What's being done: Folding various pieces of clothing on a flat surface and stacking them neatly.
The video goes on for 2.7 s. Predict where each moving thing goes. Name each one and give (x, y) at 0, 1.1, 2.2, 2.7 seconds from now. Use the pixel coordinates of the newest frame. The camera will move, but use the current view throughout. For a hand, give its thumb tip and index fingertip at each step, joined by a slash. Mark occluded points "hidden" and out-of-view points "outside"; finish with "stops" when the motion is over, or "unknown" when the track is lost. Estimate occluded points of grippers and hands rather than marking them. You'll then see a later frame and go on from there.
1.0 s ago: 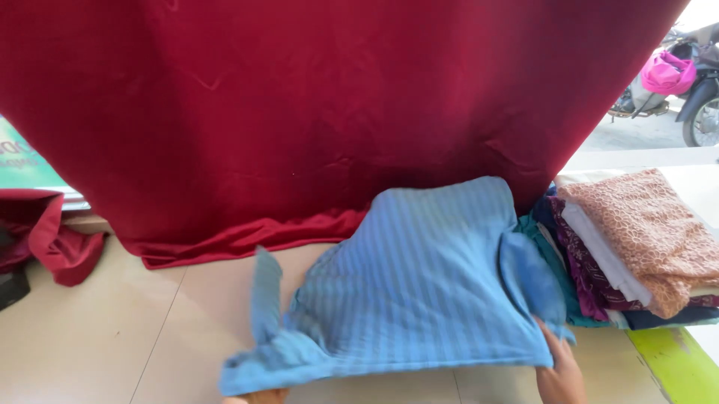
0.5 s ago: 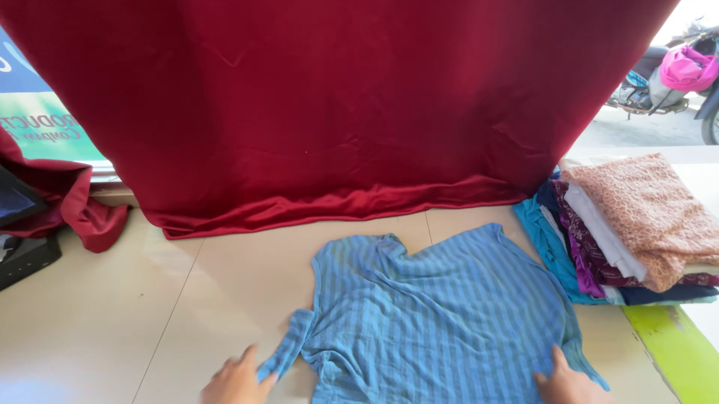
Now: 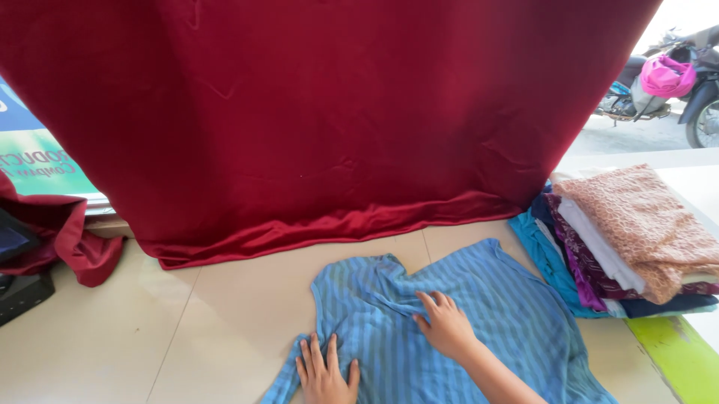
blue striped shirt: (444, 331) (457, 330) (429, 339) (405, 332)
left hand: (357, 363)/(333, 337) (339, 358)/(327, 340) (343, 360)/(333, 349) (324, 357)/(311, 351)
right hand: (419, 317)/(421, 292) (405, 367)/(385, 367) (444, 289)/(435, 293) (396, 221)/(389, 204)

